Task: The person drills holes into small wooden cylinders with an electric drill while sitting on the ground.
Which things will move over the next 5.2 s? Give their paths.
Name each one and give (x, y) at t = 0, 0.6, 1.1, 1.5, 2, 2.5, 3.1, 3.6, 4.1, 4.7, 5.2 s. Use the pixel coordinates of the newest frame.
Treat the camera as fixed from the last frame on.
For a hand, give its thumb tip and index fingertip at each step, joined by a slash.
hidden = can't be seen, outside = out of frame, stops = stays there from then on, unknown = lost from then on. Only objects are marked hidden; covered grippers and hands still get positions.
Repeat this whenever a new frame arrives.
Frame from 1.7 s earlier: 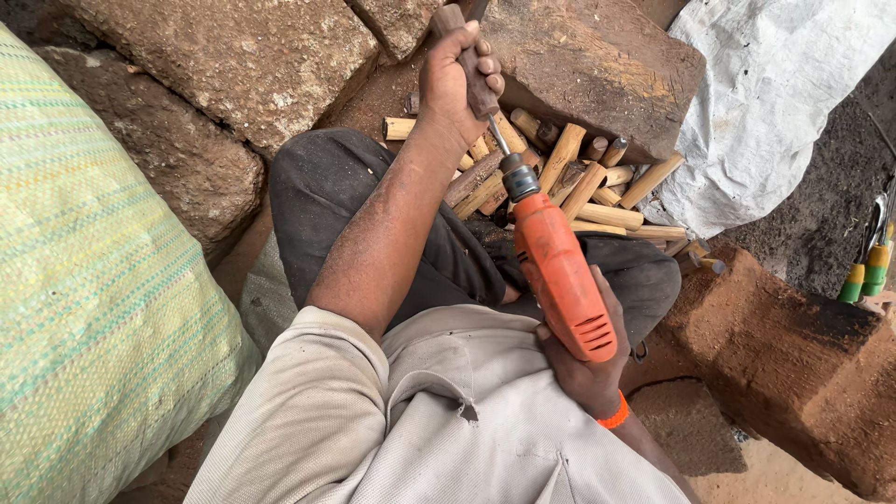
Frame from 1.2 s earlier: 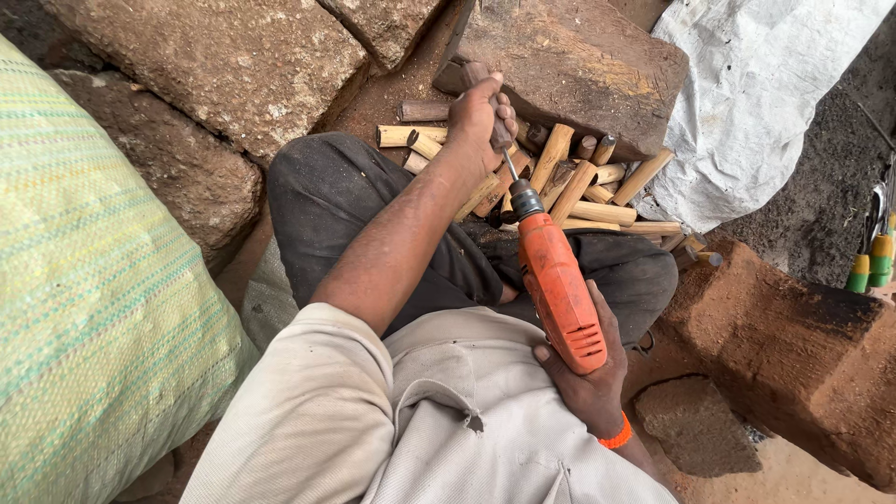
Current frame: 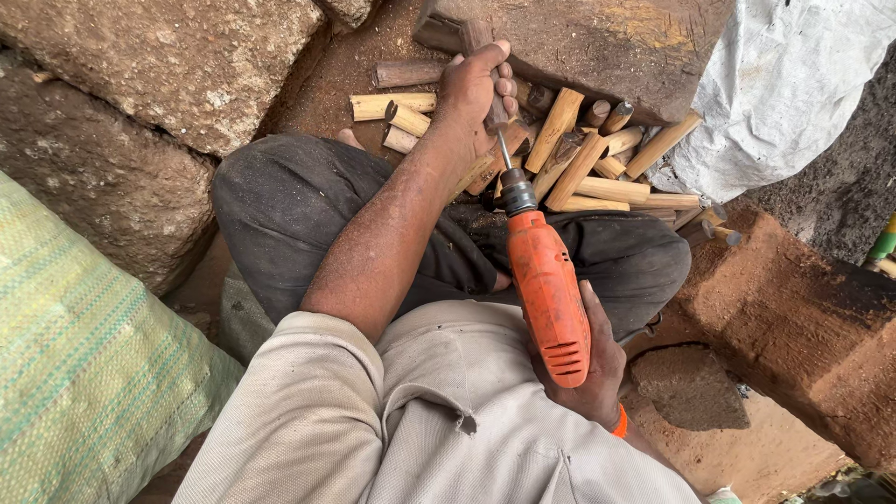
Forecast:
orange electric drill: (543, 283) (543, 285) (544, 285) (544, 286) (554, 273) (541, 279) (538, 277) (540, 279) (553, 266) (540, 265) (539, 274)

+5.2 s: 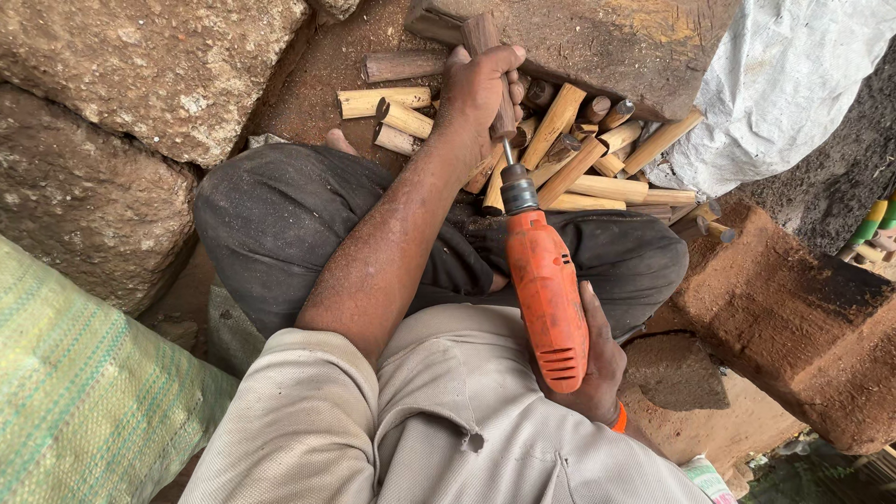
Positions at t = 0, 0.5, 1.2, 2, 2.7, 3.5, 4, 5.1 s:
left hand: (521, 55)/(499, 52) (518, 55)/(499, 53) (519, 58)/(497, 57) (521, 49)/(501, 51) (519, 57)/(500, 56) (504, 39)/(500, 52) (523, 55)/(512, 64) (516, 65)/(501, 64)

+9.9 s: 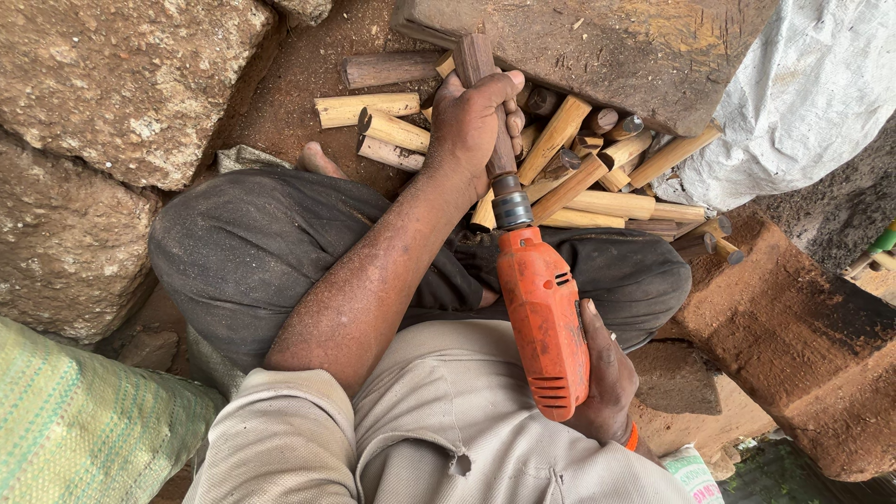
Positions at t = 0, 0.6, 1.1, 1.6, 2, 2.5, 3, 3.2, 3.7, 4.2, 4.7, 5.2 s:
orange electric drill: (539, 304) (541, 299) (539, 276) (590, 339) (667, 283) (648, 218) (662, 221) (672, 219) (679, 208) (725, 176) (724, 156) (726, 165)
dark brown wooden cylinder: (489, 105) (490, 101) (489, 73) outside (378, 64) (294, 81) (350, 100) (377, 86) (415, 107) (544, 89) (566, 61) (559, 67)
left hand: (518, 81)/(504, 75) (518, 78)/(507, 73) (521, 47)/(507, 56) outside (408, 81)/(373, 31) (329, 97)/(302, 67) (354, 111)/(358, 71) (377, 97)/(384, 55) (414, 112)/(430, 68) (566, 99)/(567, 50) (582, 105)/(574, 29) (546, 100)/(570, 25)
right hand: (541, 352)/(599, 300) (543, 353)/(599, 299) (535, 343)/(594, 283) (558, 405)/(590, 361) (654, 322)/(654, 273) (643, 247)/(630, 211) (658, 243)/(642, 207) (667, 242)/(652, 205) (662, 234)/(656, 202) (702, 223)/(705, 170) (725, 115)/(712, 84) (718, 164)/(701, 159)

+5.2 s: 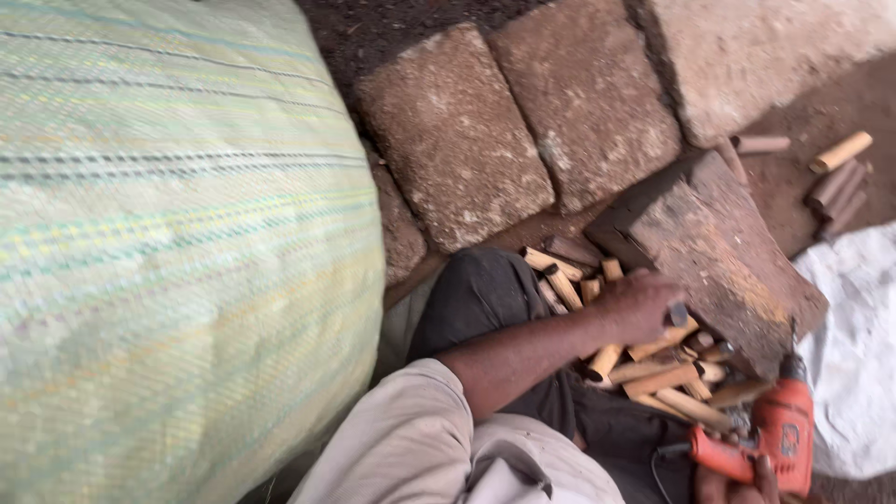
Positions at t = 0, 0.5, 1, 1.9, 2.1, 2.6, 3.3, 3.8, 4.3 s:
orange electric drill: (780, 431) (781, 483) (768, 496) (777, 497) (777, 496) outside outside outside outside
dark brown wooden cylinder: (672, 314) (673, 334) (709, 498) outside outside (677, 445) (615, 299) (626, 307) (627, 308)
left hand: (661, 327)/(682, 297) (693, 356)/(697, 328) outside/(730, 486) outside outside (704, 438)/(698, 434) (604, 267)/(625, 279) (616, 270)/(637, 285) (618, 272)/(637, 286)
right hand: (774, 429)/(760, 421) (751, 494)/(748, 478) (733, 499)/(735, 481) outside/(748, 482) outside/(748, 482) outside/(752, 490) outside outside outside

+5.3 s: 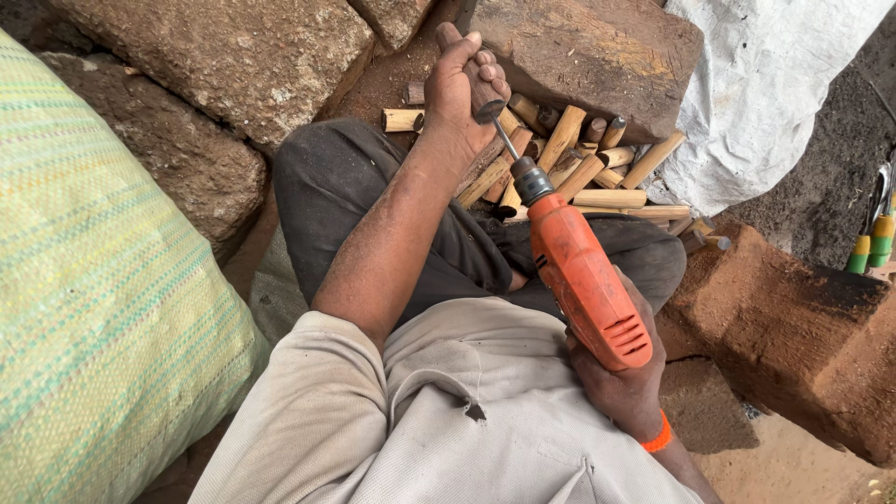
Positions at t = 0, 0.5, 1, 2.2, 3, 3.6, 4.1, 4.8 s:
orange electric drill: (581, 273) (559, 274) (562, 271) (554, 270) (551, 269) (565, 271) (592, 282) (583, 265)
dark brown wooden cylinder: (470, 73) (471, 66) (475, 73) (475, 78) (473, 78) (459, 80) (521, 112) (517, 105)
left hand: (473, 38)/(473, 49) (481, 39)/(476, 41) (486, 49)/(484, 52) (489, 55)/(487, 57) (489, 58)/(489, 56) (475, 49)/(474, 55) (536, 78)/(531, 87) (531, 80)/(529, 87)
right hand: (570, 334)/(604, 281) (554, 327)/(603, 273) (555, 323)/(602, 268) (551, 317)/(596, 261) (551, 315)/(594, 262) (563, 335)/(611, 276) (572, 344)/(629, 291) (572, 321)/(612, 275)

